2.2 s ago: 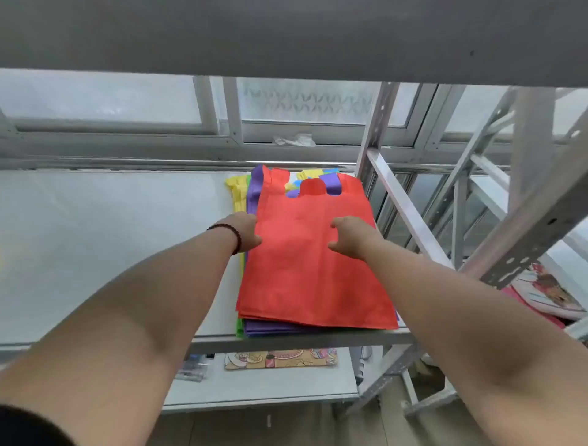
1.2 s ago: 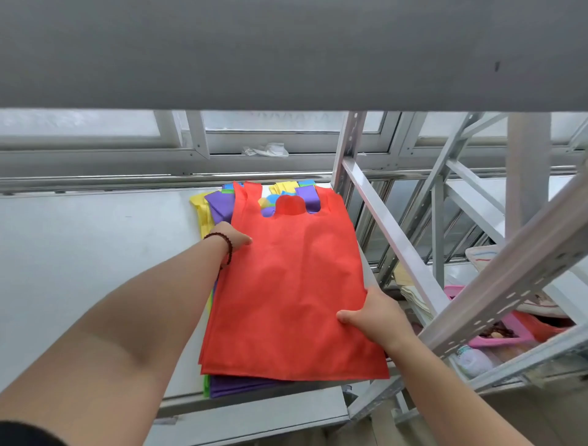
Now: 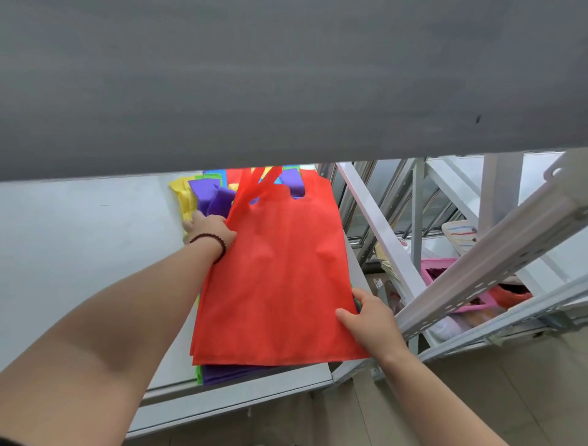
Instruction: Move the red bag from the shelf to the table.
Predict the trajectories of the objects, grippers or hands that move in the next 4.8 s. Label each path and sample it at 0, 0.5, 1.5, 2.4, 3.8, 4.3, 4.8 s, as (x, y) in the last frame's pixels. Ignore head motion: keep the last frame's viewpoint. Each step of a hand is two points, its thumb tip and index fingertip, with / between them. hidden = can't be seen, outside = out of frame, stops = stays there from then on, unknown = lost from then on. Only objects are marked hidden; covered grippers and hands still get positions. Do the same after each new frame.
red fabric bag: (277, 276) (282, 283) (253, 409) outside outside outside outside
left hand: (232, 233)/(227, 229) (245, 264)/(248, 257) (203, 359)/(208, 361) outside outside outside outside
right hand: (341, 307)/(337, 299) (340, 311)/(343, 311) outside outside outside outside outside

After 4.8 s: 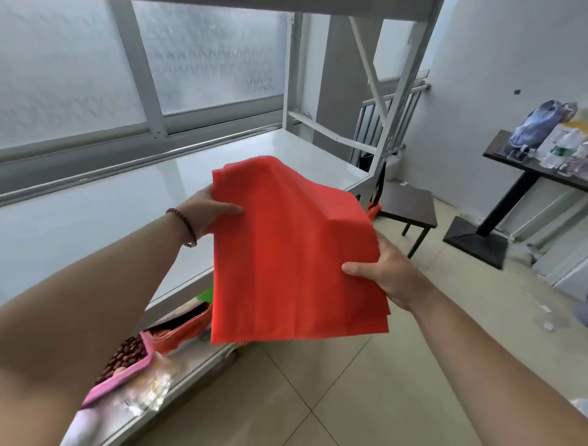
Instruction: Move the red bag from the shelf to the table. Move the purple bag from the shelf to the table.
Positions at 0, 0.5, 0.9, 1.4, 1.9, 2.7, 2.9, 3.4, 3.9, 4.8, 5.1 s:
red fabric bag: (292, 248) (304, 180) (315, 156) (310, 130) (302, 181) (306, 171) (307, 170) (309, 184) (309, 184) hidden hidden
left hand: (243, 212)/(246, 189) (271, 154)/(272, 135) (287, 136)/(289, 119) (295, 122)/(284, 107) (284, 167)/(273, 169) (303, 185)/(290, 186) (303, 186)/(294, 187) (292, 168)/(274, 160) (226, 211)/(191, 195) unknown
right hand: (340, 267)/(343, 230) (347, 182)/(349, 158) (358, 153)/(356, 133) (354, 133)/(349, 118) (347, 168)/(339, 167) (350, 167)/(345, 169) (350, 165)/(346, 166) (327, 147)/(314, 136) (257, 166)/(229, 152) unknown

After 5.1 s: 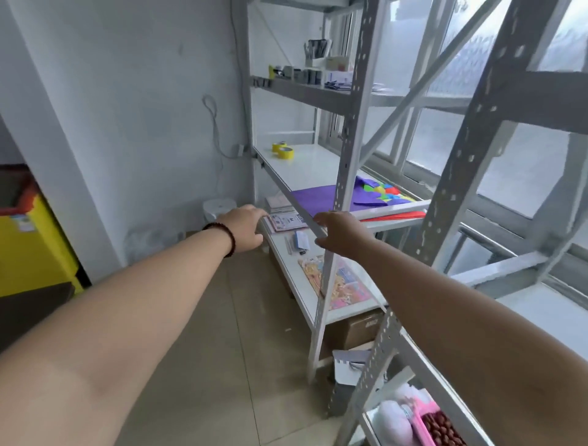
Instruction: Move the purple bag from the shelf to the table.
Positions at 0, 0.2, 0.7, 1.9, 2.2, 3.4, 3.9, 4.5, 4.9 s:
purple fabric bag: (329, 198) (329, 198) (329, 198) (329, 198) (329, 194) (316, 189) (290, 191) (296, 178) (280, 180)
left hand: (262, 234)/(266, 211) (251, 211)/(254, 193) (250, 171)/(257, 160) (328, 185)/(335, 182) (329, 186)/(330, 189) (328, 184)/(329, 189) (308, 189)/(308, 191) (317, 173)/(324, 175) (313, 173)/(315, 169)
right hand: (320, 236)/(313, 216) (301, 211)/(296, 195) (282, 181)/(283, 174) (339, 212)/(357, 214) (339, 212)/(349, 214) (317, 200)/(319, 195) (284, 191)/(292, 199) (289, 185)/(297, 188) (271, 191)/(280, 185)

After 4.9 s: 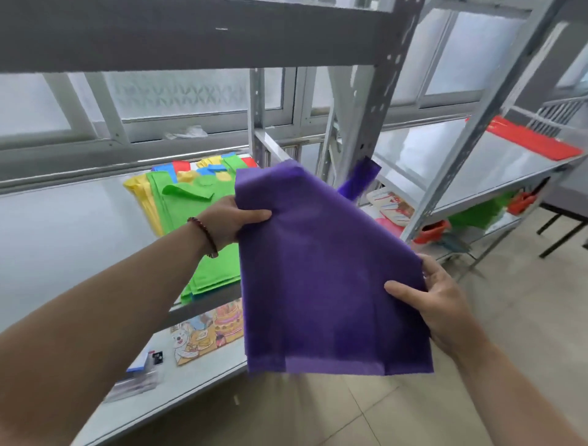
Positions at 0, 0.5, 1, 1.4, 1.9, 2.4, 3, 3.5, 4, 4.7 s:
purple fabric bag: (326, 274) (497, 327) (552, 265) (578, 215) outside (586, 149) (570, 107) (518, 153) (515, 147) (529, 144)
left hand: (269, 218)/(273, 207) (437, 249)/(437, 229) (507, 200)/(517, 187) (538, 168)/(551, 157) (578, 145)/(576, 134) (555, 126)/(546, 117) (534, 94)/(536, 84) (487, 144)/(478, 144) (485, 148)/(478, 150) (509, 136)/(496, 127)
right hand: (383, 289)/(390, 260) (571, 358)/(584, 323) outside outside outside outside (580, 115)/(581, 101) (539, 157)/(532, 154) (534, 153)/(527, 153) (542, 129)/(531, 120)

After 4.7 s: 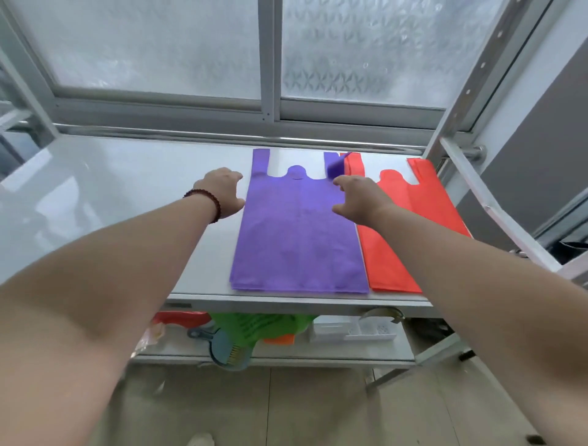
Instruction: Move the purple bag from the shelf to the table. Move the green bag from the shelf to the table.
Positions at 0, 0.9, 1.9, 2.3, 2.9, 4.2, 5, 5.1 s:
left hand: (241, 199)/(238, 174) outside outside outside outside outside outside outside
right hand: (335, 206)/(336, 180) outside outside outside outside outside outside outside

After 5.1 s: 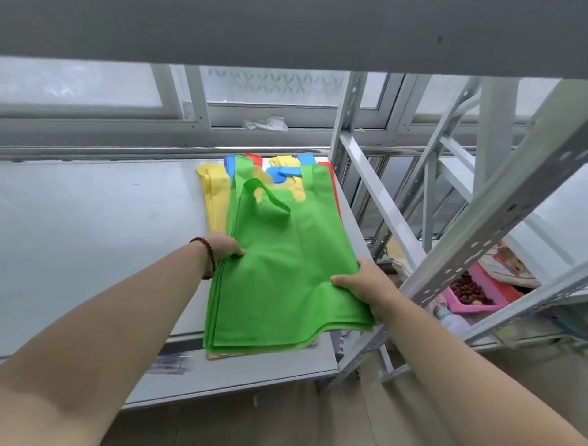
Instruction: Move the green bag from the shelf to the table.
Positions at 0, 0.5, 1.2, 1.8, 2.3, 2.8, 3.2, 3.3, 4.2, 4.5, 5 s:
green fabric bags: (280, 269) (290, 310) (307, 342) outside outside outside outside outside outside outside outside
left hand: (243, 254)/(232, 257) (239, 287)/(227, 292) (260, 287)/(247, 297) (312, 361)/(315, 356) outside outside outside outside outside outside outside/(578, 221)
right hand: (327, 283)/(340, 271) (340, 338)/(335, 333) (364, 370)/(353, 359) outside outside outside outside outside outside outside outside

